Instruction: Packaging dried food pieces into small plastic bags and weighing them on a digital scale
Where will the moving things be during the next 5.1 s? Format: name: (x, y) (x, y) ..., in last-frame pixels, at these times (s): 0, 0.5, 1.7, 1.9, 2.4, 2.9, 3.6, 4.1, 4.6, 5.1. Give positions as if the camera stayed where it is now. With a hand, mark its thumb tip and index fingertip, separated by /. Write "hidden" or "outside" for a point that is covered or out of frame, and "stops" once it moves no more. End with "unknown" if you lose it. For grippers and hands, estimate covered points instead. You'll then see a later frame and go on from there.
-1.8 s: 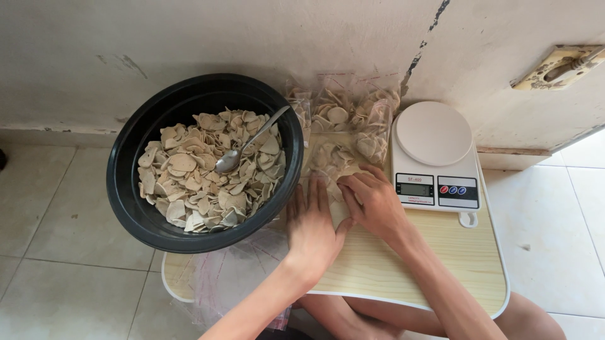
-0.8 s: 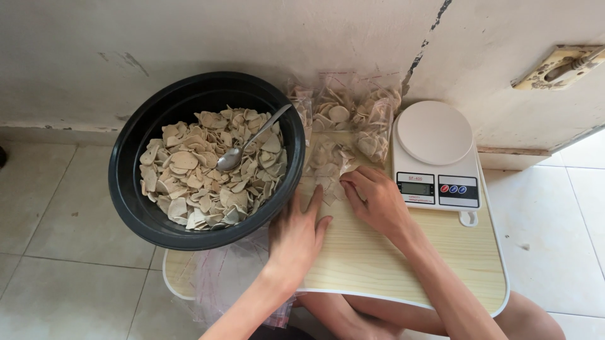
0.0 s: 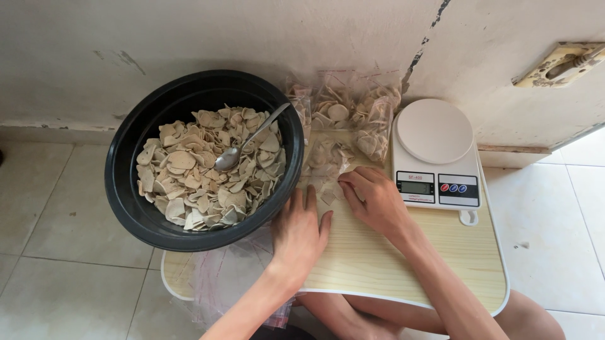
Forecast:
small clear bag of dried chips: (373, 138) (373, 138) (373, 138) (373, 138) (373, 138) (373, 138) (373, 138) (373, 138) (391, 131) (391, 138)
left hand: (332, 214)/(311, 192) (333, 214)/(314, 188) (343, 216)/(317, 182) (342, 218)/(318, 180) (344, 214)/(321, 174) (341, 210)/(322, 173) (329, 188)/(338, 168) (346, 146)/(369, 124) (369, 118)/(364, 119) (368, 111)/(359, 114)
right hand: (342, 181)/(339, 182) (341, 182)/(338, 183) (341, 180)/(338, 183) (341, 180)/(338, 183) (342, 180)/(339, 183) (343, 179)/(339, 183) (343, 179)/(339, 180) (351, 178)/(338, 167) (349, 179)/(340, 172) (347, 178)/(343, 177)

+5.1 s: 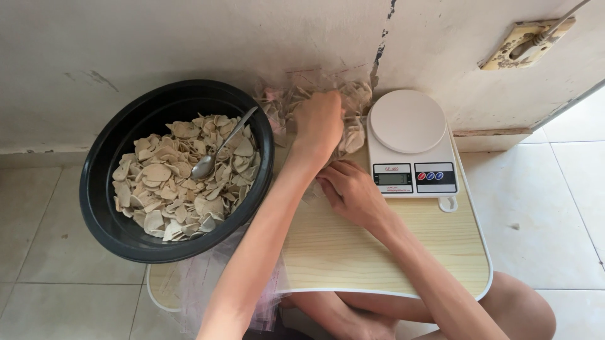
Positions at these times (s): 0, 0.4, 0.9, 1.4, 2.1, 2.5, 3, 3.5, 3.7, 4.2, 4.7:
left hand: (339, 108)/(331, 111) (349, 107)/(325, 97) (339, 137)/(320, 89) (346, 123)/(342, 88) (352, 121)/(327, 86) (325, 191)/(331, 168) (307, 227)/(288, 197) (311, 223)/(287, 190) (312, 223)/(288, 191) (327, 226)/(301, 192) (329, 223)/(302, 187)
right hand: (322, 177)/(317, 176) (323, 176)/(317, 175) (324, 178)/(318, 175) (324, 177)/(317, 172) (322, 179)/(316, 176) (324, 184)/(324, 177) (315, 188)/(323, 178) (317, 179)/(318, 182) stops

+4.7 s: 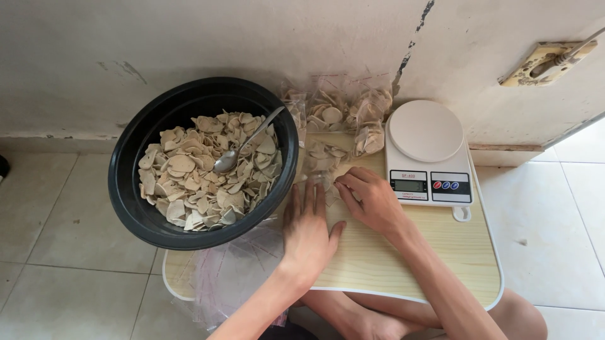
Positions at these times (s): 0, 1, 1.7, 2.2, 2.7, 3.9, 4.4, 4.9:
left hand: (344, 224)/(320, 187) (348, 226)/(320, 183) (354, 240)/(336, 199) (341, 241)/(319, 205) (336, 235)/(320, 197) (332, 220)/(322, 196) (341, 220)/(323, 189) (350, 223)/(323, 188)

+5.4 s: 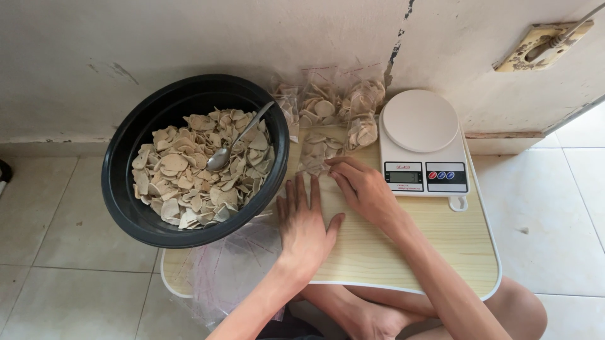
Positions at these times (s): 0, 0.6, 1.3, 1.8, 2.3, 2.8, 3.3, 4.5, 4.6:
small clear bag of dried chips: (320, 153) (318, 157) (330, 178) (328, 175) (318, 162) (319, 139) (323, 128) (326, 120) (326, 119)
left hand: (343, 216)/(313, 179) (336, 220)/(308, 174) (323, 199)/(299, 153) (332, 189)/(319, 163) (326, 172)/(311, 148) (325, 144)/(316, 122) (325, 139)/(309, 118) (333, 125)/(309, 89) (335, 123)/(306, 84)
right hand: (334, 171)/(328, 175) (339, 168)/(334, 174) (357, 155)/(352, 172) (358, 147)/(351, 149) (369, 146)/(367, 142) (370, 149)/(368, 145) (365, 154)/(361, 147) (352, 166)/(341, 148) (352, 165)/(342, 148)

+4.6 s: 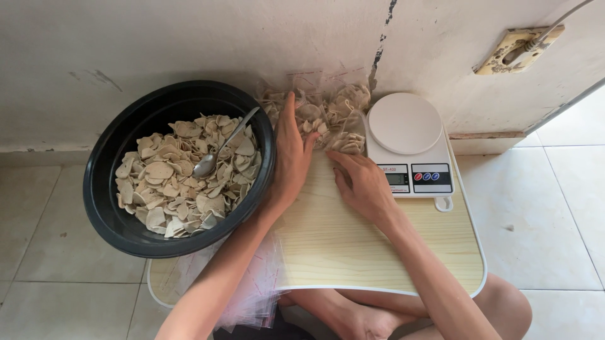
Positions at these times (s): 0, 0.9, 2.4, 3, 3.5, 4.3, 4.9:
left hand: (321, 130)/(291, 91) (345, 138)/(344, 127) (335, 127)/(339, 128) (335, 131)/(340, 118) (332, 130)/(338, 103) (282, 263)/(276, 232) (260, 281)/(255, 247)
right hand: (340, 170)/(329, 153) (340, 167)/(332, 161) (341, 168)/(334, 167) (341, 168)/(333, 168) (339, 170)/(331, 168) (332, 180)/(323, 172) (308, 223)/(292, 211)

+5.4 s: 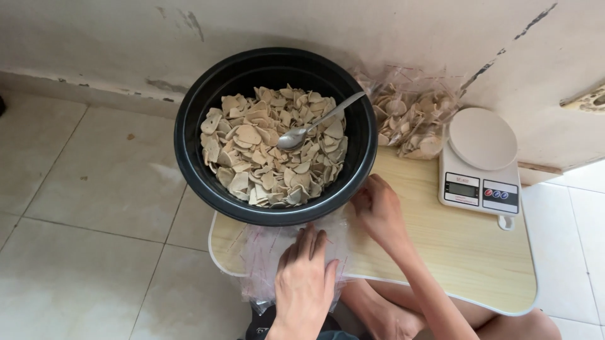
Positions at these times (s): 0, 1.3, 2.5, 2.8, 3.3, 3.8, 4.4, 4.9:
empty clear zip bag: (317, 241) (388, 211) (291, 134) (280, 135) (275, 133) (281, 148) (275, 148) (280, 135)
left hand: (334, 266)/(322, 234) (374, 236)/(356, 175) (283, 150)/(279, 135) (272, 150)/(268, 133) (272, 150)/(264, 131) (269, 160)/(260, 142) (270, 164)/(265, 141) (270, 149)/(266, 149)
right hand: (358, 198)/(355, 193) (418, 197)/(411, 186) (301, 115)/(303, 81) (284, 128)/(276, 110) (290, 128)/(285, 120) (291, 139)/(279, 126) (306, 133)/(284, 126) (300, 122)/(284, 114)

